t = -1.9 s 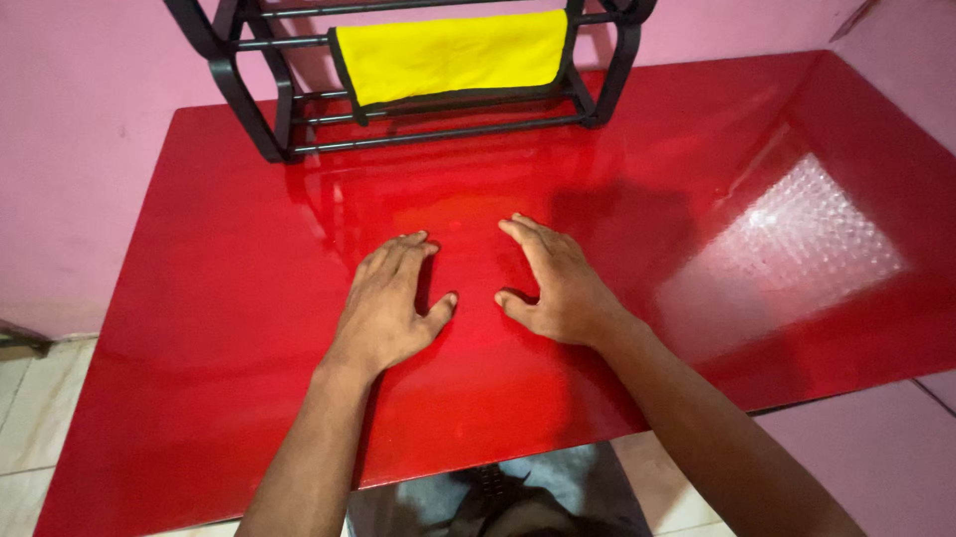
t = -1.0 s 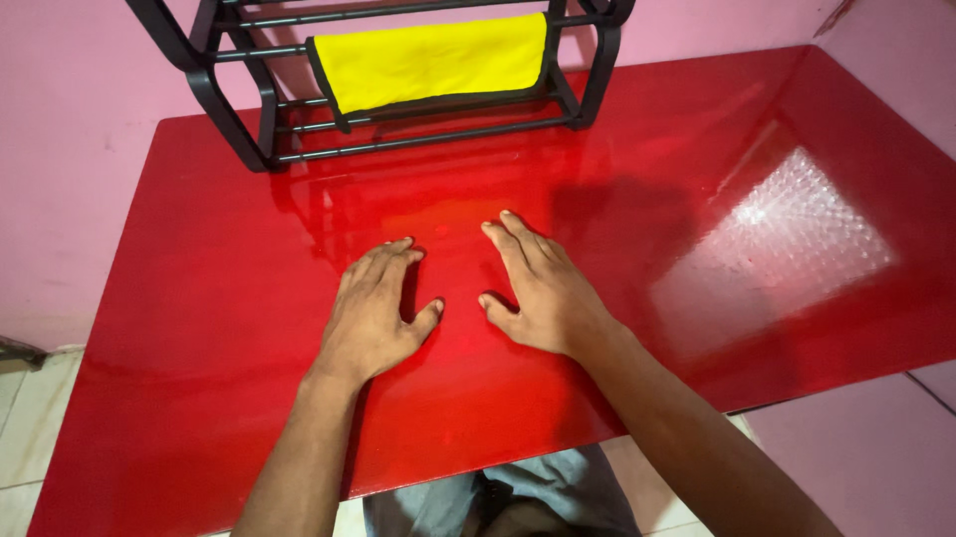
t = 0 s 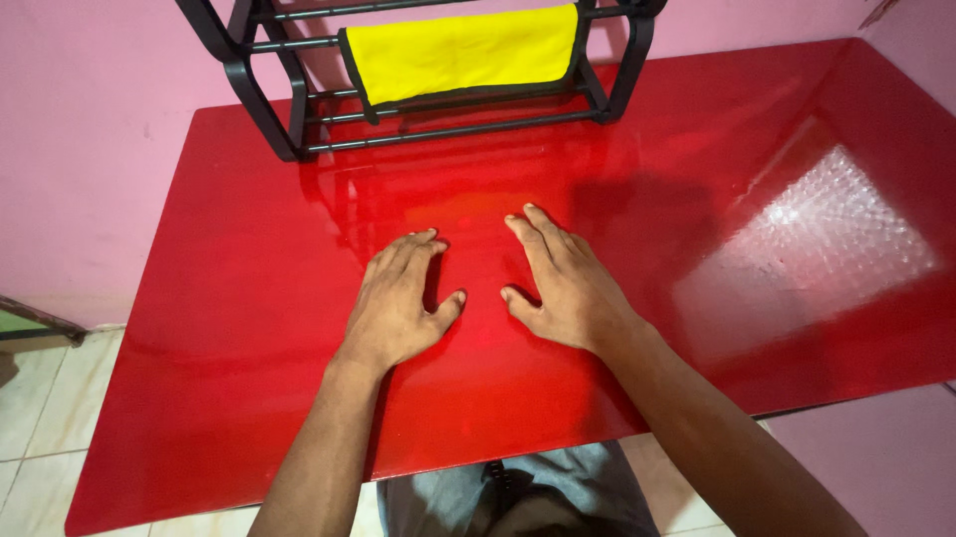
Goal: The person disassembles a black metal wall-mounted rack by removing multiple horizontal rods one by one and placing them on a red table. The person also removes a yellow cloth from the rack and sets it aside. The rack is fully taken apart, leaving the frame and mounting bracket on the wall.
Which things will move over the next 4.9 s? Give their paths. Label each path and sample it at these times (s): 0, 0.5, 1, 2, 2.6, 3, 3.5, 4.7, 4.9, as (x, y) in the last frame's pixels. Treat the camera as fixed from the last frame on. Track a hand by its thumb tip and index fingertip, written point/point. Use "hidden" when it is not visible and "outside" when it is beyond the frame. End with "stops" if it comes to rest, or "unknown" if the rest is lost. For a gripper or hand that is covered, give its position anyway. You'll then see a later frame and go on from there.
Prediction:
yellow cloth with black trim: (460, 58) (460, 58) (460, 58) (460, 58) (460, 58) (460, 58) (465, 69) (481, 244) (484, 236)
left hand: (460, 299)/(438, 244) (457, 299)/(436, 244) (455, 299)/(435, 245) (442, 268)/(415, 200) (435, 212)/(411, 135) (419, 171)/(395, 104) (396, 115)/(373, 82) (401, 272)/(379, 249) (465, 264)/(452, 222)
right hand: (507, 296)/(516, 216) (505, 297)/(514, 217) (505, 296)/(514, 218) (497, 282)/(507, 186) (510, 205)/(526, 105) (537, 144)/(558, 74) (564, 69)/(580, 56) (575, 242)/(573, 239) (575, 230)/(573, 223)

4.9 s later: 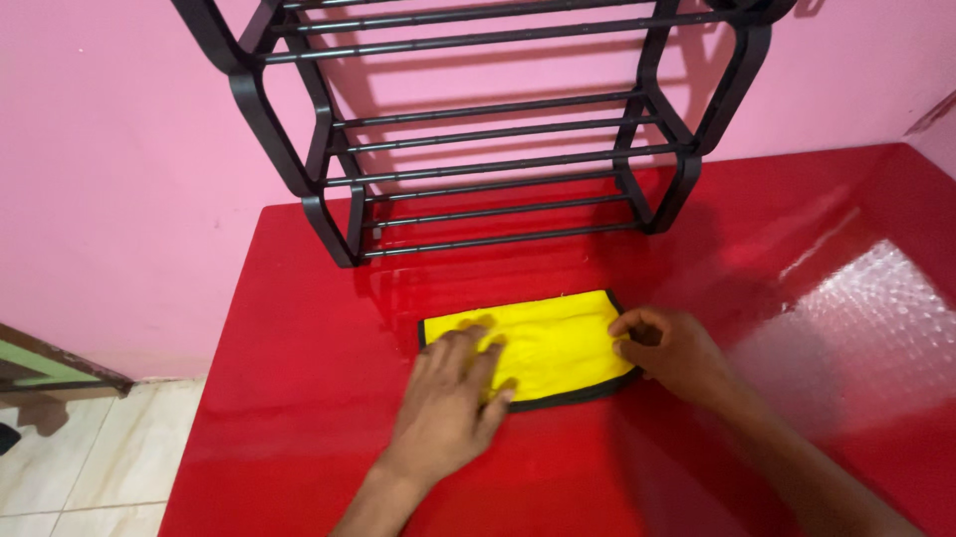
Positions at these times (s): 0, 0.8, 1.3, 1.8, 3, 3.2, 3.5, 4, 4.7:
yellow cloth with black trim: (526, 351) (494, 363) (478, 360) (477, 371) (546, 359) stops
left hand: (507, 393)/(495, 345) (418, 347)/(401, 303) (408, 356)/(409, 322) (408, 356)/(396, 314) (322, 263)/(303, 218) (278, 198)/(224, 144) (256, 152)/(181, 79) (245, 136)/(165, 62) (245, 140)/(174, 65)
right hand: (621, 346)/(619, 336) (504, 350)/(491, 322) (440, 408)/(429, 368) (449, 408)/(446, 342) (501, 278)/(489, 247) (420, 196)/(407, 180) (312, 121)/(280, 86) (243, 103)/(215, 61) (253, 110)/(223, 54)

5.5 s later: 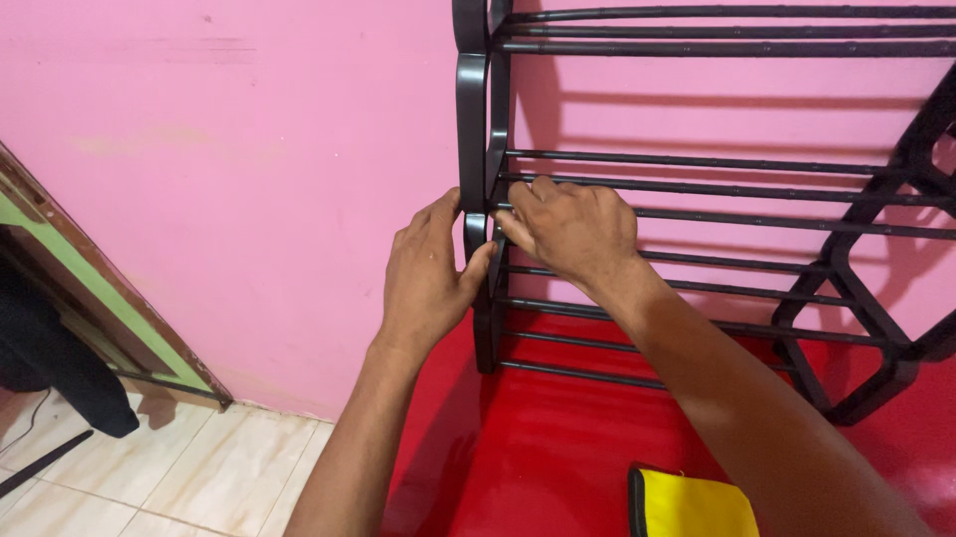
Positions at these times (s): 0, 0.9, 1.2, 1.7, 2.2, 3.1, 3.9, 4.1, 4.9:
black metal rod: (717, 218) (716, 219) (718, 217) (718, 218) (717, 220) (768, 217) (834, 222) (791, 218) (815, 233)
left hand: (489, 248)/(456, 187) (489, 247)/(461, 189) (489, 246)/(465, 189) (489, 244)/(458, 185) (491, 244)/(459, 187) (523, 235)/(497, 193) (911, 256)/(928, 221) (926, 243)/(934, 227) (923, 242)/(901, 220)
right hand: (497, 218)/(533, 209) (495, 221)/(539, 207) (495, 227)/(544, 211) (500, 232)/(537, 215) (518, 228)/(538, 211) (709, 237)/(718, 193) (949, 295)/outside (912, 297)/outside (901, 302)/outside

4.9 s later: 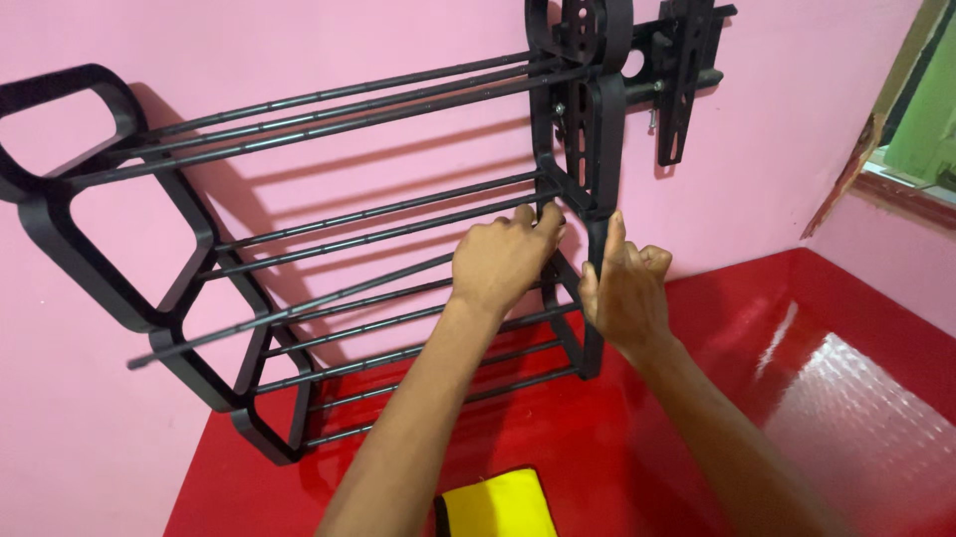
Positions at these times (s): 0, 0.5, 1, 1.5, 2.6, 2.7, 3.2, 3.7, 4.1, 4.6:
black metal rod: (358, 289) (392, 409) (455, 438) (466, 462) stops
black metal rod: (385, 234) (385, 234) (385, 234) (385, 234) (389, 237) (388, 237) (385, 241) (385, 239) (382, 237) (361, 256)
left hand: (560, 229)/(543, 215) (553, 364)/(557, 338) (576, 407)/(596, 378) (554, 354)/(552, 339) (553, 200)/(555, 192) (552, 200)/(554, 191) (585, 208)/(553, 207) (514, 223)/(511, 192) (375, 279)/(366, 237) (161, 323)/(53, 312)
right hand: (587, 272)/(622, 215) (585, 266)/(618, 214) (596, 273)/(620, 211) (589, 235)/(640, 156) (597, 239)/(589, 183) (598, 238)/(588, 180) (606, 238)/(587, 190) (592, 239)/(614, 190) (554, 250)/(556, 255) (274, 299)/(261, 277)

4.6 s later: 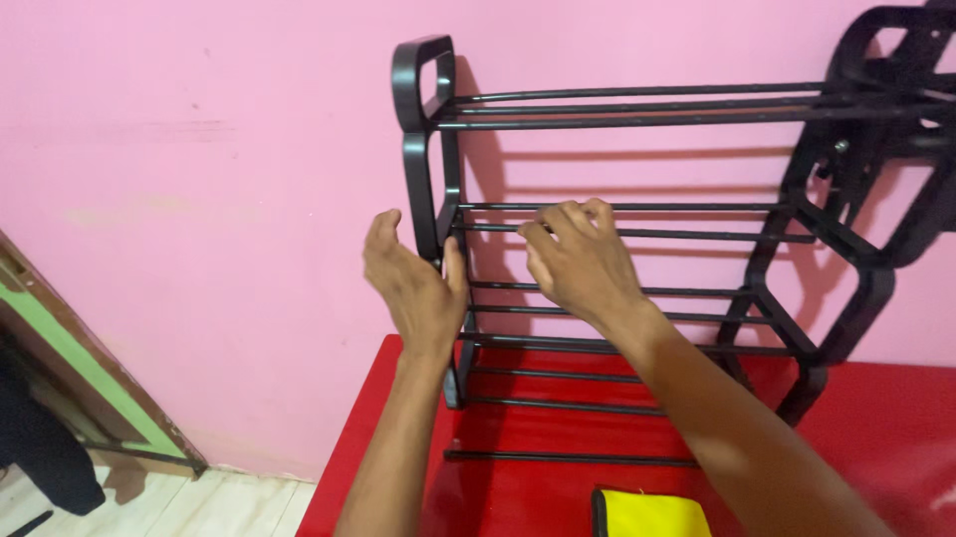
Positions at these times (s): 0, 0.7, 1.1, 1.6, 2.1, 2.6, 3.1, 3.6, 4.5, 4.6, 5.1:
black metal rod: (635, 233) (634, 230) (658, 244) (658, 328) (607, 413) (609, 437) (591, 445) stops
left hand: (450, 243)/(398, 212) (442, 234)/(420, 233) (441, 235)/(418, 235) (447, 242)/(432, 217) (452, 242)/(435, 220) (450, 244)/(433, 228) (457, 247)/(418, 218) (478, 266)/(461, 216) (453, 263)/(441, 224) (451, 267)/(440, 225) (449, 270)/(438, 222)
right hand: (529, 250)/(526, 228) (471, 229)/(454, 208) (494, 240)/(474, 212) (513, 324)/(482, 294) (466, 428)/(447, 398) (490, 432)/(477, 418) (514, 379)/(508, 368) (544, 252)/(538, 243) (461, 206)/(472, 189) (462, 209)/(473, 191) (457, 217)/(473, 199)

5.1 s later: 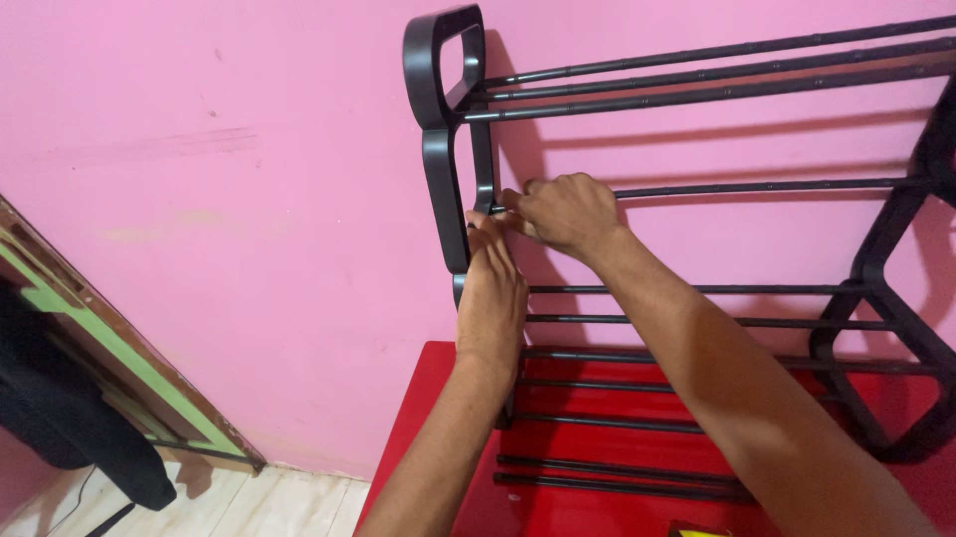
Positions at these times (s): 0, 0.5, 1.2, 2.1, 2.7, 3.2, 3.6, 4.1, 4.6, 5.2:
black metal rod: (699, 189) (704, 197) (699, 197) (687, 201) (654, 199) (663, 233) (673, 244) (682, 366) (702, 404) (640, 450)
left hand: (494, 292)/(478, 237) (502, 290)/(483, 239) (508, 273)/(482, 235) (891, 196)/(898, 170) (919, 181)/(893, 174) (908, 201)/(881, 182) (924, 256)/(929, 237) (915, 411)/(926, 379) outside (802, 459)/(812, 429)
right hand: (497, 227)/(512, 204) (510, 231)/(521, 214) (620, 220)/(603, 194) outside outside outside outside outside outside (928, 434)/(907, 404)

